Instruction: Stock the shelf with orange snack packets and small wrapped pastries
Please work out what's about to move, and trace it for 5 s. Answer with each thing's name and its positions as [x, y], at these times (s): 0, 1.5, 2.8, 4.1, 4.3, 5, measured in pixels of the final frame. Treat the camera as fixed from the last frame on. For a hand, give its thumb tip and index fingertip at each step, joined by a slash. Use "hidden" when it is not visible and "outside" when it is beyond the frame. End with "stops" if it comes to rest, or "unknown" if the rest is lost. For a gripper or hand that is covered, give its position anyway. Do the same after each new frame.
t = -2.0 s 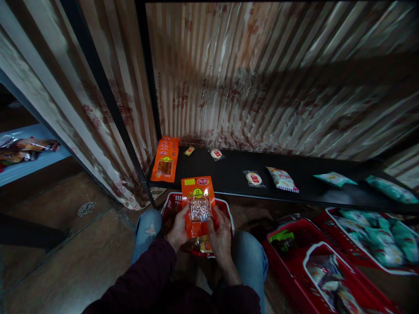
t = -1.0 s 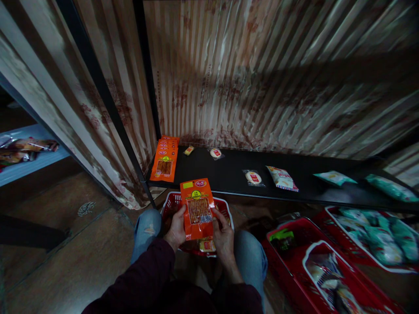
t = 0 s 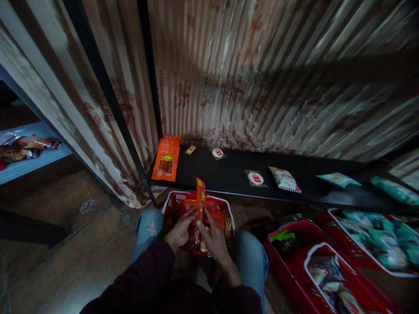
orange snack packet: [200, 206] [194, 203] [178, 174] [169, 164] stops
right hand: [199, 222]/[202, 209] [199, 212]/[195, 212] [181, 181]/[179, 181] [175, 171]/[173, 173] stops

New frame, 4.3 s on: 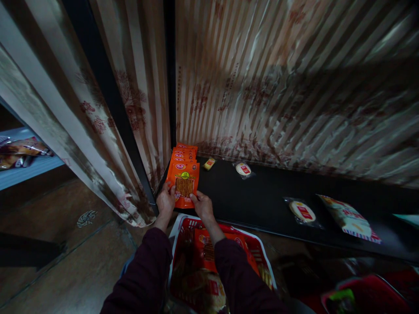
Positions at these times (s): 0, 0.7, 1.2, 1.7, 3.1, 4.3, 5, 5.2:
left hand: [173, 187]/[170, 183] [173, 188]/[172, 184] [178, 189]/[177, 180] [179, 188]/[177, 178] [179, 186]/[175, 177] [179, 184]/[173, 174] [177, 176]/[172, 169] [177, 176]/[171, 169]
right hand: [191, 194]/[188, 196] [189, 193]/[188, 195] [189, 193]/[190, 189] [189, 193]/[193, 188] [188, 194]/[195, 182] [190, 185]/[195, 178] [195, 170]/[197, 167] [193, 170]/[194, 167]

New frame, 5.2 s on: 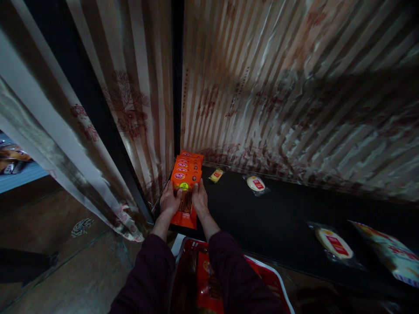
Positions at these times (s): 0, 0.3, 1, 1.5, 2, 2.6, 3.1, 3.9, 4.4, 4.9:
orange snack packet: [185, 198] [185, 199] [184, 198] [183, 198] [183, 197] [181, 197] [180, 198] [178, 197] [178, 196] [175, 200]
left hand: [179, 190]/[173, 181] [179, 191]/[172, 179] [179, 189]/[172, 179] [178, 188]/[172, 178] [178, 188]/[175, 181] [177, 188]/[176, 179] [179, 189]/[181, 182] [182, 189]/[180, 182] [184, 190]/[181, 182] [192, 205]/[195, 200]
right hand: [197, 183]/[199, 179] [198, 184]/[201, 180] [195, 185]/[202, 181] [194, 186]/[200, 181] [195, 188]/[202, 182] [192, 187]/[200, 182] [193, 187]/[198, 181] [195, 180]/[199, 177] [197, 190]/[201, 186] [194, 224]/[192, 210]

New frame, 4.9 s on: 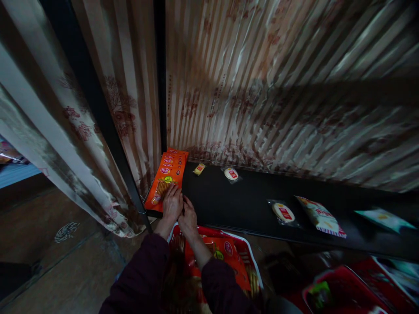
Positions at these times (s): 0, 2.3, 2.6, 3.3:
orange snack packet: hidden [226, 281] [223, 284] [217, 292]
left hand: [179, 194]/[182, 190] [199, 283]/[203, 285] unknown
right hand: [181, 209]/[179, 198] [229, 292]/[228, 295] unknown

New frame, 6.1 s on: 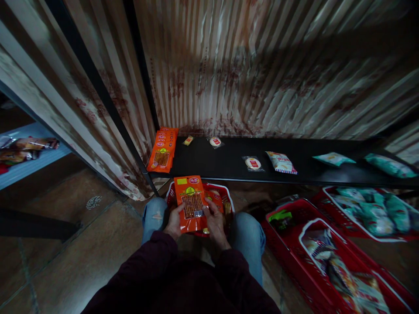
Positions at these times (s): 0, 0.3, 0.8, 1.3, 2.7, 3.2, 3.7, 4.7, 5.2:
orange snack packet: [191, 204] [191, 204] [192, 207] [198, 207] [192, 197] [183, 177] [174, 164] [167, 155] [165, 154]
left hand: [187, 203]/[191, 202] [185, 201]/[193, 201] [181, 201]/[192, 203] [192, 213]/[193, 204] [182, 197]/[182, 201] [172, 181]/[174, 183] [163, 167]/[165, 166] [159, 160]/[159, 157] [159, 160]/[158, 157]
right hand: [204, 206]/[205, 198] [206, 206]/[204, 201] [201, 212]/[199, 205] [203, 208]/[197, 206] [197, 200]/[195, 200] [186, 180]/[185, 181] [177, 167]/[177, 167] [173, 158]/[172, 160] [172, 158]/[170, 158]

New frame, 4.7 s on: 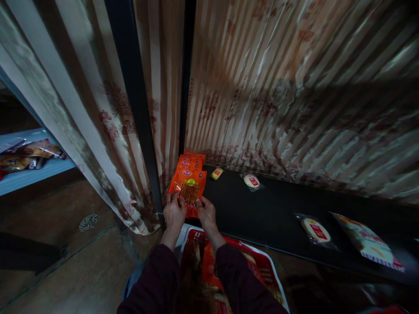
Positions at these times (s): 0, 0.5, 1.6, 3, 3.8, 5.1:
small yellow wrapped pastry: [217, 174] [217, 174] [217, 174] [217, 174] [217, 174] [236, 181]
left hand: [179, 199]/[179, 193] [178, 198]/[177, 192] [186, 197]/[180, 188] [188, 195]/[182, 185] [188, 195]/[182, 185] [217, 210]/[226, 203]
right hand: [197, 199]/[194, 199] [196, 197]/[192, 197] [195, 195]/[197, 191] [196, 191]/[200, 182] [199, 188]/[198, 182] [232, 189]/[233, 186]

